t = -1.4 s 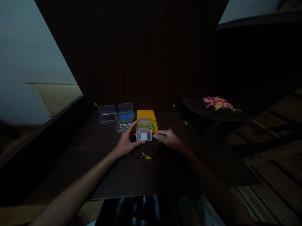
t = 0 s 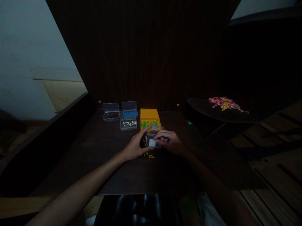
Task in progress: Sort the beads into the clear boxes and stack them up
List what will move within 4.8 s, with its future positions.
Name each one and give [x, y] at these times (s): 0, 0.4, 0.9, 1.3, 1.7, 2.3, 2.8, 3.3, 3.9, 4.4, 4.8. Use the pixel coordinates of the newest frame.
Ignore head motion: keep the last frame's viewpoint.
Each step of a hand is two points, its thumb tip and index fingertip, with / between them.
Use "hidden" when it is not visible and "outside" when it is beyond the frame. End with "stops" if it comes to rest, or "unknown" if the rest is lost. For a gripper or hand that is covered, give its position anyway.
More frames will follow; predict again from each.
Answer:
small clear hinged box with white label: [153, 139] [154, 140] [154, 140] [154, 140] [154, 139] [151, 135] [149, 134] [147, 133] stops
left hand: [152, 149]/[151, 127] [153, 149]/[151, 127] [153, 150]/[152, 127] [154, 149]/[151, 127] [154, 149]/[150, 126] [153, 143]/[148, 123] [150, 142]/[148, 124] stops
right hand: [156, 141]/[154, 141] [155, 142]/[152, 141] [155, 142]/[152, 140] [155, 143]/[154, 144] [155, 142]/[152, 142] [157, 135]/[155, 131] [156, 137]/[153, 133] [153, 142]/[152, 135] [151, 146]/[149, 138] [150, 152]/[149, 149] [149, 153]/[148, 153]

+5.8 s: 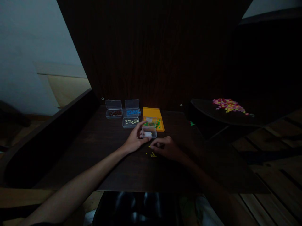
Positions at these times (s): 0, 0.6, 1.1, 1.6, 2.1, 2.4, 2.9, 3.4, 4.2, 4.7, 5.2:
small clear hinged box with white label: [150, 131] [153, 137] [150, 132] [150, 131] [151, 133] [154, 136] [154, 137] [151, 132] [151, 132] [151, 134] [154, 136]
long yellow bead: [150, 147] [156, 138] hidden hidden hidden hidden hidden hidden hidden hidden hidden
left hand: [152, 139]/[148, 122] [156, 146]/[154, 127] [152, 139]/[148, 123] [152, 139]/[148, 123] [154, 142]/[151, 125] [156, 146]/[154, 128] [156, 147]/[155, 129] [153, 140]/[149, 124] [153, 140]/[150, 125] [155, 143]/[151, 126] [156, 146]/[155, 128]
right hand: [152, 148]/[151, 148] [157, 138]/[155, 138] [150, 152]/[149, 150] [148, 155]/[146, 155] [156, 141]/[155, 141] [157, 140]/[155, 141] [157, 139]/[154, 137] [156, 154]/[152, 154] [154, 154]/[153, 155] [158, 140]/[158, 140] [159, 138]/[158, 139]

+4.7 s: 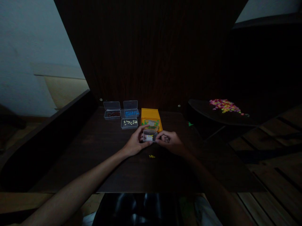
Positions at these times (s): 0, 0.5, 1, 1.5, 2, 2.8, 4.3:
right hand: [156, 141]/[157, 141] [157, 139]/[157, 140] [157, 139]/[156, 140] [158, 139]/[156, 140] [156, 150]/[155, 150] [154, 157]/[152, 157] [158, 139]/[155, 139]

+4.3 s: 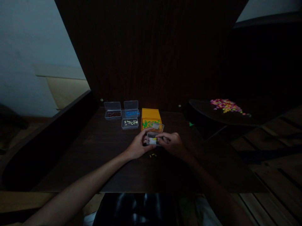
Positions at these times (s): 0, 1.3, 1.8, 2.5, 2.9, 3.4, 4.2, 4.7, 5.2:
left hand: [157, 147]/[154, 130] [155, 144]/[152, 127] [154, 143]/[151, 127] [157, 148]/[155, 132] [154, 143]/[150, 127] [154, 143]/[150, 127] [153, 142]/[150, 127] [157, 147]/[154, 130] [156, 146]/[153, 129]
right hand: [159, 139]/[156, 139] [155, 155]/[153, 156] [155, 144]/[154, 143] [157, 140]/[152, 137] [158, 154]/[157, 152] [157, 154]/[155, 150] [159, 153]/[157, 154] [153, 139]/[151, 139] [156, 140]/[153, 138]

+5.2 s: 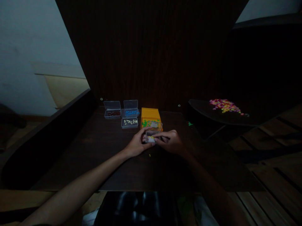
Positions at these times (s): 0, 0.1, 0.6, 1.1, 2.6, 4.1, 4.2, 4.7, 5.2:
right hand: [155, 139]/[153, 137] [155, 147]/[154, 146] [152, 154]/[149, 154] [152, 156]/[148, 155] [154, 143]/[152, 142] [152, 160]/[150, 160] [151, 160]/[149, 161] [154, 146]/[154, 146] [153, 142]/[151, 142]

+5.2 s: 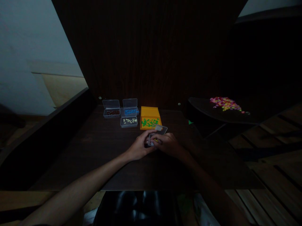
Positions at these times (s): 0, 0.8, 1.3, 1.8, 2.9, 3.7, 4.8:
small clear hinged box with white label: [156, 137] [154, 137] [152, 132] [152, 133] [151, 134] [149, 139] [148, 142]
left hand: [158, 148]/[157, 132] [156, 146]/[153, 129] [153, 141]/[142, 116] [153, 144]/[146, 119] [152, 141]/[148, 132] [148, 145]/[148, 131] [143, 134]/[146, 130]
right hand: [153, 141]/[151, 141] [161, 134]/[158, 135] [156, 142]/[161, 120] [155, 143]/[160, 120] [154, 137]/[156, 131] [152, 148]/[150, 136] [159, 113]/[161, 113]

